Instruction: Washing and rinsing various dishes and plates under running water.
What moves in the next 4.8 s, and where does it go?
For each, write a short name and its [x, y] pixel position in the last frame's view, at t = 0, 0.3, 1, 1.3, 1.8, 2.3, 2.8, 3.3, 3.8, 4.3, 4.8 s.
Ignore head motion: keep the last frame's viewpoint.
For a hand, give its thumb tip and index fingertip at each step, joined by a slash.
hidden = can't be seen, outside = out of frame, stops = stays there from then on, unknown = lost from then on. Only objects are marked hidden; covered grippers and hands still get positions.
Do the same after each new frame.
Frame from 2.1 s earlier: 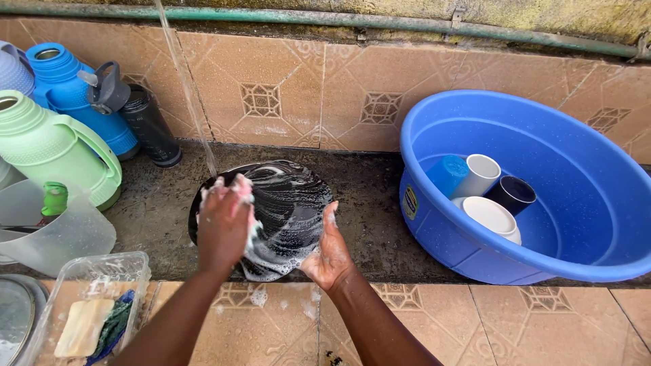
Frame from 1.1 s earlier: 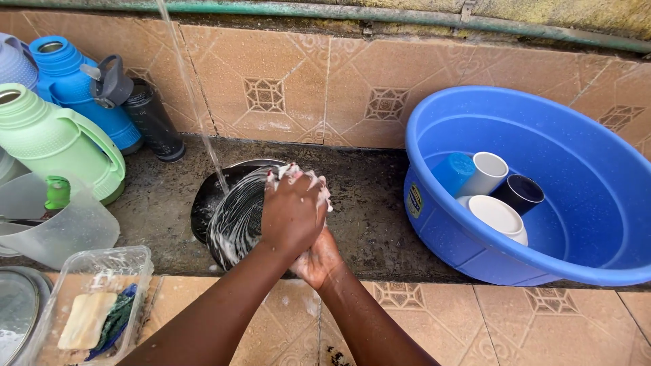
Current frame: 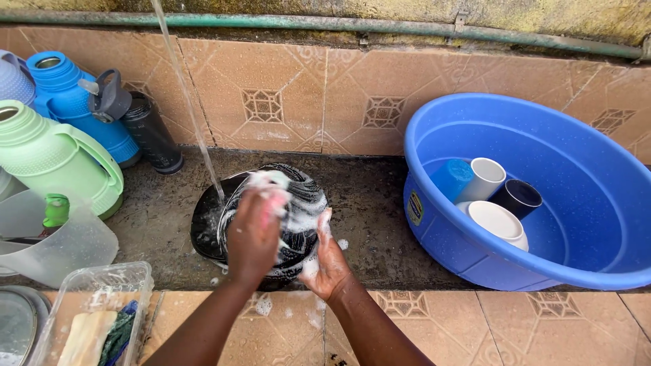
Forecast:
black square plate: [273, 222] [261, 230] [296, 213] [283, 211] [268, 224] [267, 220] [285, 208] [267, 223] [259, 239] [262, 214] [262, 206]
pink soapy sponge: [270, 197] [257, 173] [255, 221] [226, 212] [300, 193] [251, 164] [276, 223] [302, 188] [279, 183] [209, 205] [208, 209]
left hand: [278, 207]/[273, 192] [270, 184]/[267, 179] [260, 222]/[239, 205] [232, 210]/[222, 203] [308, 213]/[302, 196] [252, 176]/[246, 167] [278, 238]/[283, 210] [298, 200]/[296, 186] [281, 189]/[275, 182] [226, 212]/[209, 201] [234, 210]/[213, 202]
right hand: [329, 211]/[312, 221] [311, 215]/[290, 225] [346, 204]/[304, 202] [338, 204]/[300, 202] [311, 213]/[288, 213] [318, 196]/[277, 205] [345, 203]/[308, 196] [334, 201]/[297, 210] [321, 208]/[299, 219] [314, 203]/[297, 214] [243, 249]/[237, 232]

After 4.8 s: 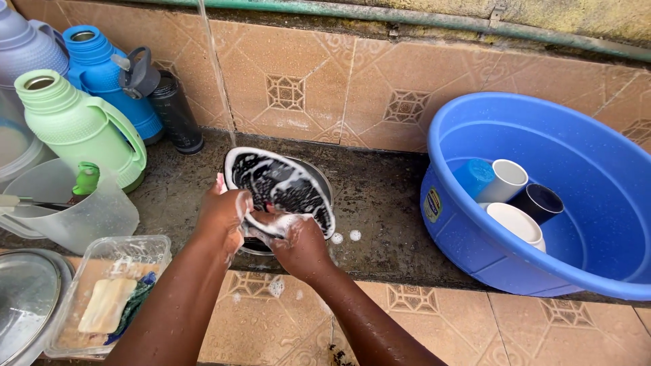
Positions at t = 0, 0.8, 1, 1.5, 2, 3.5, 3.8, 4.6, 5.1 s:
black square plate: [281, 193] [297, 207] [307, 209] [310, 208] [304, 197] [310, 199] [289, 214] [190, 238] [249, 201]
pink soapy sponge: [228, 193] [238, 198] [238, 190] [328, 218] [297, 216] [322, 227] [253, 199] [125, 243] hidden
left hand: [253, 195]/[232, 186] [256, 201]/[232, 200] [254, 193]/[238, 189] [320, 243]/[321, 227] [305, 236]/[296, 221] [309, 255]/[314, 234] [254, 234]/[262, 212] [123, 260]/[107, 254] [239, 153]/[246, 152]
right hand: [261, 234]/[256, 216] [325, 234]/[316, 230] [331, 235]/[324, 231] [331, 236]/[324, 230] [322, 231]/[320, 228] [325, 232]/[318, 227] [319, 239]/[314, 238] [226, 241]/[226, 215] [276, 219]/[283, 209]

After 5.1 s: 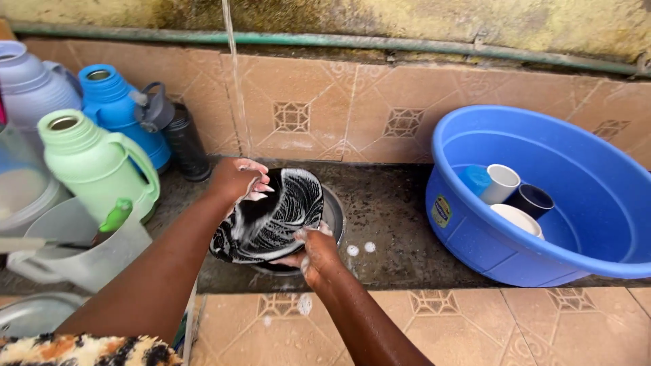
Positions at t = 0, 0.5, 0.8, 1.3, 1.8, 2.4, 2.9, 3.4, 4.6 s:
black square plate: [270, 216] [275, 208] [275, 208] [272, 206] [274, 206] [254, 198] [253, 192] [265, 186] [280, 194]
left hand: [257, 171]/[263, 170] [263, 152]/[260, 153] [258, 152]/[259, 155] [254, 177]/[261, 182] [242, 201]/[225, 198] [231, 213]/[219, 214] [231, 204]/[229, 214] [244, 201]/[236, 205] [278, 206]/[273, 176]
right hand: [298, 230]/[302, 221] [305, 213]/[305, 211] [308, 213]/[306, 213] [317, 205]/[303, 212] [322, 207]/[310, 216] [304, 195]/[301, 199] [304, 209]/[307, 202] [288, 206]/[289, 210] [294, 216]/[286, 219]

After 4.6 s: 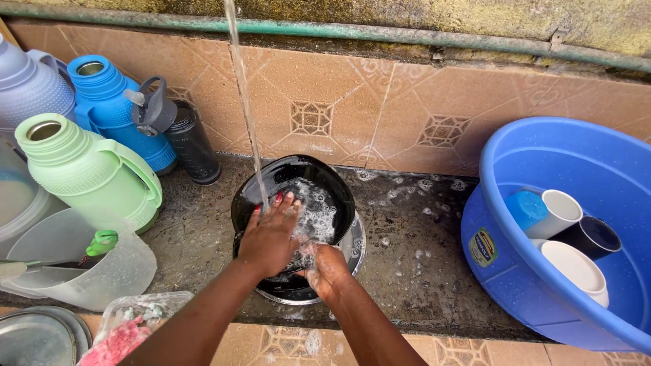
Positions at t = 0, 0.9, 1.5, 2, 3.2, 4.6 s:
black square plate: [294, 213] [279, 228] [273, 214] [273, 210] [309, 195] [244, 195]
left hand: [291, 233]/[287, 196] [301, 250]/[301, 228] [254, 254]/[280, 233] [263, 254]/[284, 237] [268, 170]/[270, 175] [267, 132]/[271, 138]
right hand: [308, 241]/[299, 242] [310, 253]/[304, 253] [309, 226]/[302, 225] [308, 234]/[305, 229] [354, 200]/[344, 199] [275, 153]/[256, 148]

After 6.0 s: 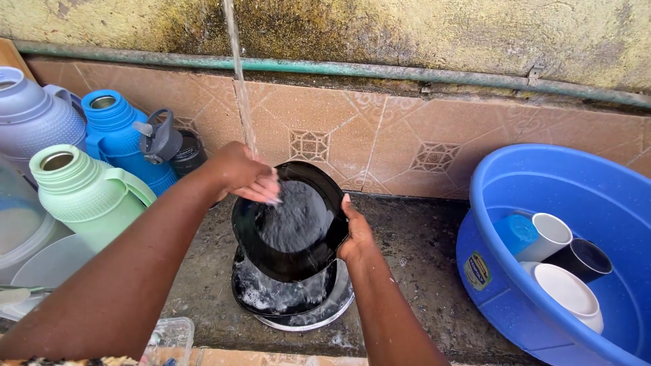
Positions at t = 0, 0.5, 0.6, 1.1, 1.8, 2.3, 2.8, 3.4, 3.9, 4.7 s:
black square plate: [291, 221] [251, 224] [242, 222] [227, 209] [279, 230] [282, 227] [254, 215] [275, 207] stops
left hand: [272, 172]/[273, 180] [276, 155]/[286, 164] [275, 150]/[285, 160] [274, 147]/[279, 153] [258, 167]/[254, 177] [270, 155]/[270, 160] [260, 145]/[253, 150] [248, 217]/[242, 203] [247, 212]/[239, 199] [250, 214]/[254, 212]
right hand: [344, 194]/[324, 202] [292, 189]/[284, 191] [277, 184]/[270, 184] [260, 155]/[245, 153] [322, 189]/[311, 200] [330, 193]/[317, 201] [278, 182]/[275, 184] [247, 258]/[250, 234] [251, 183]/[245, 194] [291, 195]/[288, 182]

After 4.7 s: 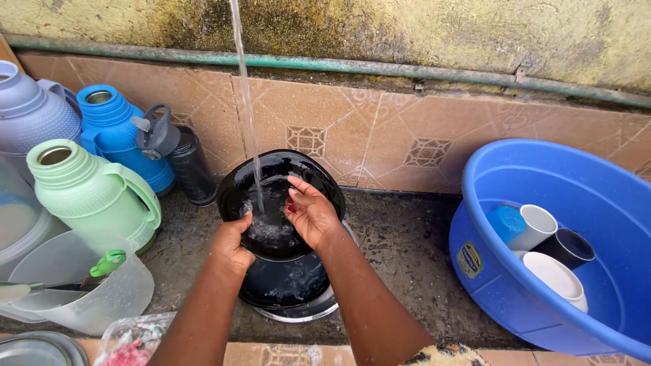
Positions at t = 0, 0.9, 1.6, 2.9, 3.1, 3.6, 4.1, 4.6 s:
black square plate: [280, 204] [271, 205] [276, 202] [280, 205] [280, 201] [280, 217] [271, 228] [267, 224]
left hand: [251, 211]/[255, 209] [242, 212]/[237, 209] [248, 209]/[241, 205] [255, 216]/[259, 213] [253, 214]/[256, 210] [261, 233]/[241, 201] [293, 234]/[288, 208] [300, 232]/[291, 204]
right hand: [293, 191]/[289, 179] [261, 207]/[257, 170] [269, 202]/[264, 168] [301, 204]/[323, 189] [297, 222]/[306, 218] [290, 246]/[286, 243] [316, 230]/[283, 236] [317, 226]/[286, 234]

